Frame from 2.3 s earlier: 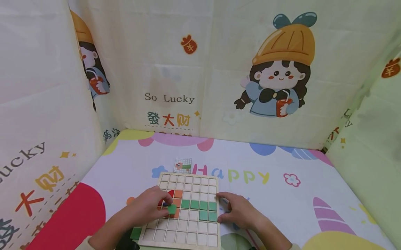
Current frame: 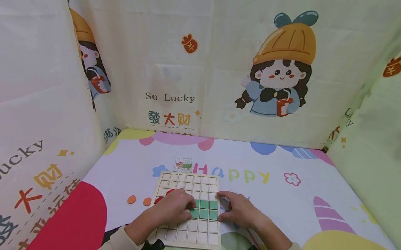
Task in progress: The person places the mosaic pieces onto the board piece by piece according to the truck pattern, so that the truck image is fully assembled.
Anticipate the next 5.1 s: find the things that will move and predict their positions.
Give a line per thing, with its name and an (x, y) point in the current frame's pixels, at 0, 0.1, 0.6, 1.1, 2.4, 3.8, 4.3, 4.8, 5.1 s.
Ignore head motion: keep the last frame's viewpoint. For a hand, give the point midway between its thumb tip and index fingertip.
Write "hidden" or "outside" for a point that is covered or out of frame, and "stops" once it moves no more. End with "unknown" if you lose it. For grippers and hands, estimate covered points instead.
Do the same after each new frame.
green square tile: hidden hidden hidden hidden (137, 233) (140, 220) (140, 219) (147, 213) (157, 213)
left hand: (192, 217) (192, 217) (192, 216) (181, 212) (143, 221) (140, 225) (139, 224) (146, 219) (157, 219)

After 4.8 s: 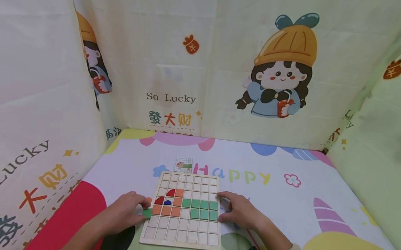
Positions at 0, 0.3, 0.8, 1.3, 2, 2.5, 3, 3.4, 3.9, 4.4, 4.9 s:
green square tile: (147, 213) (157, 213) (170, 211) (181, 211) (186, 213) stops
left hand: (145, 219) (156, 219) (170, 214) (180, 214) (185, 215) (184, 216) (184, 215) (182, 214) (169, 207) (153, 202) (146, 206)

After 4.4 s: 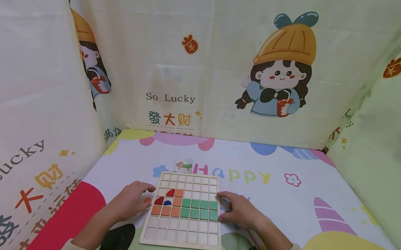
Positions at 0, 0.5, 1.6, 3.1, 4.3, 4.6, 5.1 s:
orange round piece: (147, 201) (147, 201) (147, 201) (174, 209) (199, 225) (201, 226) (203, 226)
left hand: (152, 202) (146, 206) (149, 206) (175, 210) (203, 229) stops

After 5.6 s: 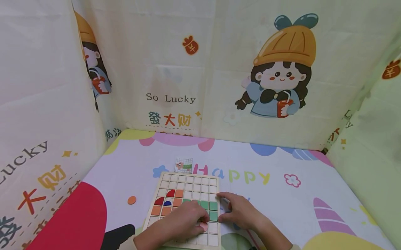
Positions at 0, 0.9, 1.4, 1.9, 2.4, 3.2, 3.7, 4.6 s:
left hand: (207, 231) (208, 231) (207, 227) (190, 210) (169, 203) (146, 202) (136, 205) (133, 206)

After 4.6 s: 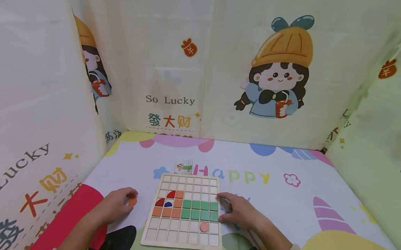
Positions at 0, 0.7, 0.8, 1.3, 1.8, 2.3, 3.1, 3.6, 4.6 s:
orange round piece: (132, 202) (132, 202) (133, 202) (136, 203) (144, 204) (156, 210) (165, 219) stops
left hand: (134, 207) (132, 206) (133, 206) (135, 208) (144, 210) (157, 215) (166, 224) stops

